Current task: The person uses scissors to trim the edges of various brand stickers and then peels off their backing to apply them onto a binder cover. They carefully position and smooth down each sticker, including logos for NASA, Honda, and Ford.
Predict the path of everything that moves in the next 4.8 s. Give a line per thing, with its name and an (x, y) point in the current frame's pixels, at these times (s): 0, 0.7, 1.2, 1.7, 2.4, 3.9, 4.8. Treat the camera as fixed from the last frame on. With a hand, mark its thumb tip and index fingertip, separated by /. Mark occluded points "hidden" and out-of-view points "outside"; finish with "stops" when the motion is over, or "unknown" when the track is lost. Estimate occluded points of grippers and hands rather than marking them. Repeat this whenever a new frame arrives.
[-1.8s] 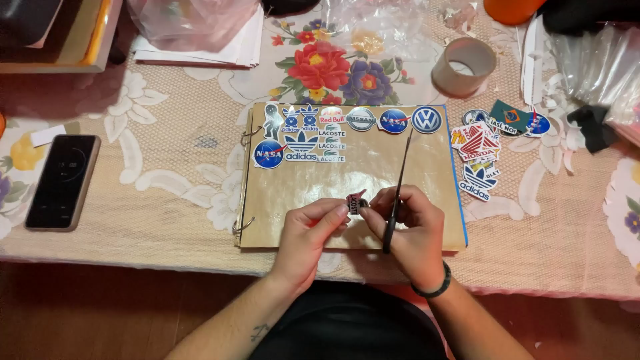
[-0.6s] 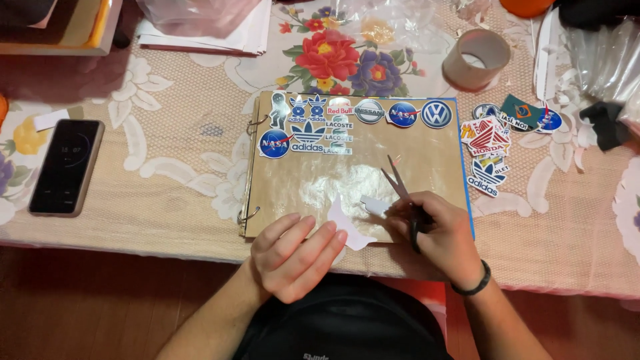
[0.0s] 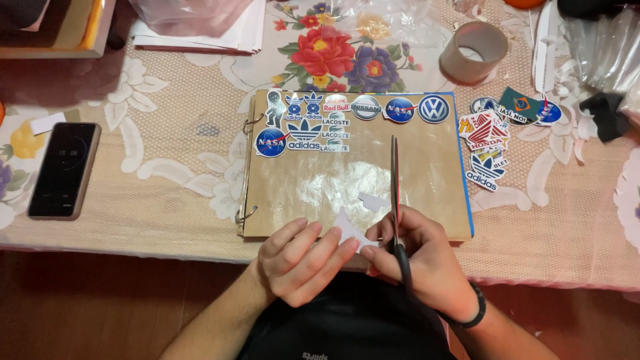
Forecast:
black-handled scissors: (396, 215) (394, 211) (391, 213) (450, 134) (444, 111) (393, 126) (437, 112)
dark red Cars logo sticker: (352, 234) (357, 232) (352, 255) (352, 169) (371, 131) stops
left hand: (346, 251)/(355, 240) (353, 253)/(361, 245) (353, 254)/(363, 241) (353, 173)/(352, 169) (374, 131)/(389, 109) (371, 130)/(385, 107) (368, 148)/(358, 133)
right hand: (363, 251)/(388, 244) (363, 246)/(388, 237) (361, 260)/(390, 244) (413, 170)/(433, 161) (417, 129)/(430, 121) (393, 152)/(394, 138) (416, 131)/(426, 115)

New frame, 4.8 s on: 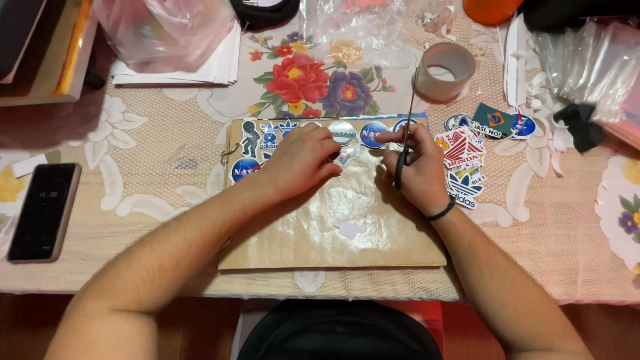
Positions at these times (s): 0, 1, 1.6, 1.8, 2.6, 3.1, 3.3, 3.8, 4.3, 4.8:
black-handled scissors: (407, 135) (397, 136) (391, 137) (390, 140) (377, 145) (376, 141) (378, 141) (378, 140) (387, 133) (389, 131)
Lacoste sticker: (349, 229) (349, 229) (349, 229) (349, 229) (349, 229) (349, 229) (349, 231) (351, 227) (297, 194) (330, 167)
left hand: (343, 173)/(332, 158) (343, 154)/(338, 149) (333, 156)/(344, 151) (340, 160)/(346, 158) (353, 113)/(355, 102) (343, 233)/(347, 223) (339, 245)/(347, 232) (342, 243)/(351, 227) (293, 197)/(297, 175) (333, 168)/(336, 159)
right hand: (389, 154)/(396, 138) (382, 157)/(385, 143) (379, 160)/(380, 146) (379, 161)/(380, 146) (384, 154)/(382, 142) (383, 154)/(383, 142) (383, 151)/(383, 142) (385, 153)/(384, 145) (388, 152)/(390, 144) (389, 149)/(393, 143)

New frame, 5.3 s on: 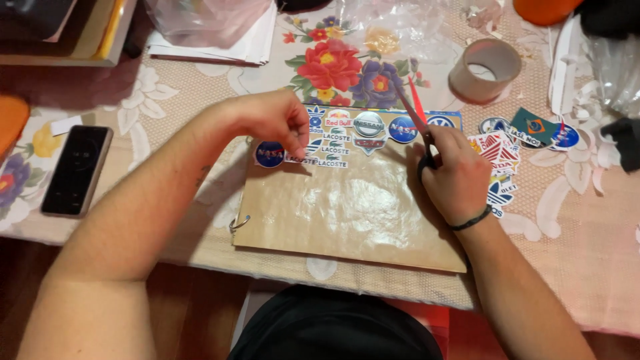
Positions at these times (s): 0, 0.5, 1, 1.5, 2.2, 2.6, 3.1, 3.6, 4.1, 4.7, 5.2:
black-handled scissors: (421, 127) (511, 113) (500, 110) (494, 111) (489, 111) (488, 111) (479, 117) (583, 120) (597, 120) (591, 123) (561, 92)
Lacoste sticker: (302, 159) (334, 154) (407, 153) (403, 149) (404, 150) (403, 149) (400, 152) (406, 150) stops
left hand: (302, 158)/(306, 148) (336, 152)/(334, 147) (410, 152)/(409, 144) (406, 147)/(406, 140) (406, 147)/(405, 138) (407, 149)/(406, 138) (401, 151)/(397, 122) (394, 148)/(397, 121) (471, 84)/(469, 74) (507, 92)/(492, 69) (499, 79)/(501, 74)
right hand: (419, 147)/(424, 138) (473, 118)/(514, 98) (472, 123)/(506, 99) (466, 122)/(497, 101) (463, 124)/(492, 103) (462, 124)/(491, 103) (455, 128)/(481, 107) (527, 131)/(563, 114) (552, 128)/(576, 113) (554, 133)/(576, 118) (522, 109)/(553, 78)

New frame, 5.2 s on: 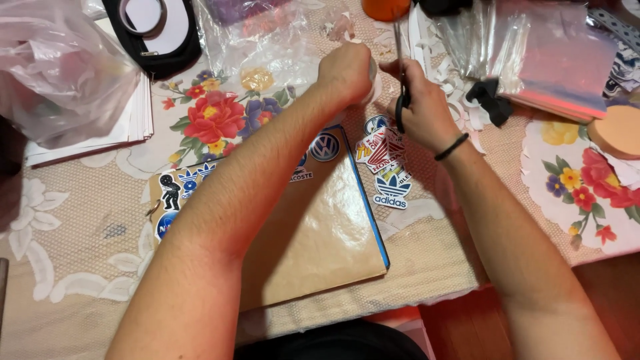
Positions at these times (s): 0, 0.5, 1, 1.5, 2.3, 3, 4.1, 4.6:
black-handled scissors: (402, 80) (392, 70) (380, 79) (311, 293) (275, 302) (283, 290) (293, 278) (308, 219)
small piece of clear tape: hidden hidden hidden (243, 235) (225, 282) (222, 285) (206, 263) (213, 283)
left hand: (359, 79)/(361, 74) (369, 104)/(369, 108) (352, 136)/(348, 140) (232, 238)/(233, 233) (206, 283)/(212, 274) (194, 288)/(204, 282) (207, 262)/(155, 234) (220, 282)/(154, 254)
right hand: (379, 104)/(390, 70) (390, 102)/(383, 72) (373, 108)/(379, 76) (279, 341)/(299, 298) outside/(264, 319) (248, 334)/(268, 301) (295, 303)/(291, 262) (329, 233)/(318, 219)

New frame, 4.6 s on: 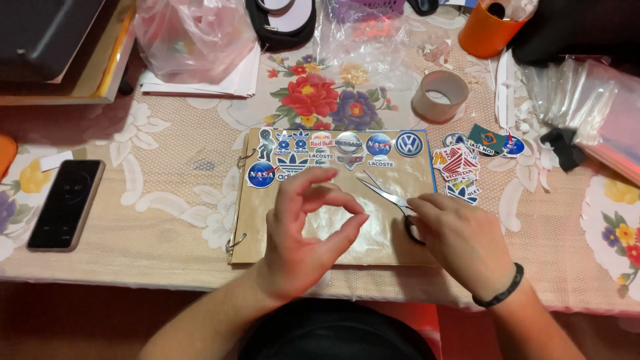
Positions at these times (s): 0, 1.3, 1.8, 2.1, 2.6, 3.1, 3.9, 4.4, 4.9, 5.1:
small piece of clear tape: (366, 216) (392, 228) (387, 254) (387, 253) (386, 254) (392, 256) (384, 257) (379, 250) (371, 242) (373, 243)
left hand: (362, 220)/(333, 178) (336, 261)/(314, 269) (354, 324)/outside (350, 326)/(356, 328) (373, 243)/(351, 179) outside/(346, 359) (382, 354)/outside (369, 238)/(336, 190) (363, 237)/(334, 143) (368, 241)/(343, 141)
right hand: (418, 219)/(410, 205) (404, 234)/(401, 234) (400, 250)/(395, 256) (399, 250)/(398, 254) (395, 259)/(402, 253) (404, 258)/(412, 253) (397, 256)/(395, 255) (390, 258)/(395, 245) (396, 254)/(387, 244) (405, 258)/(386, 246)

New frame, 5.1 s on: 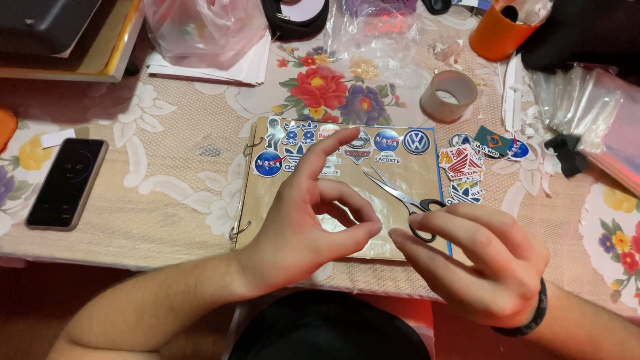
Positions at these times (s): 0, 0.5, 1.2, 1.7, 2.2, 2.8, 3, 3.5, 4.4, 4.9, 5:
black-handled scissors: (404, 198) (404, 198) (404, 198) (404, 198) (404, 198) (404, 198) (404, 198) (404, 198) (415, 211) (396, 245) (394, 244)
small piece of clear tape: (385, 231) (387, 241) (388, 251) (385, 239) (394, 239) (389, 215) (396, 220) (389, 215) (375, 204) (388, 216) (386, 215)
left hand: (380, 229)/(359, 129) (376, 242)/(367, 152) (380, 243)/(364, 194) (377, 238)/(366, 147) (382, 252)/(356, 150) (382, 218)/(360, 149) (390, 226)/(371, 155) (385, 219)/(365, 152) (372, 214)/(338, 153) (383, 233)/(347, 169) (380, 230)/(344, 167)
right hand: (417, 247)/(398, 235) (414, 256)/(401, 245) (403, 250)/(405, 247) (402, 245)/(400, 236) (406, 236)/(409, 232) (403, 240)/(414, 194) (399, 234)/(406, 223) (399, 244)/(422, 175) (421, 244)/(411, 215) (365, 275)/(383, 257) (363, 271)/(379, 253)

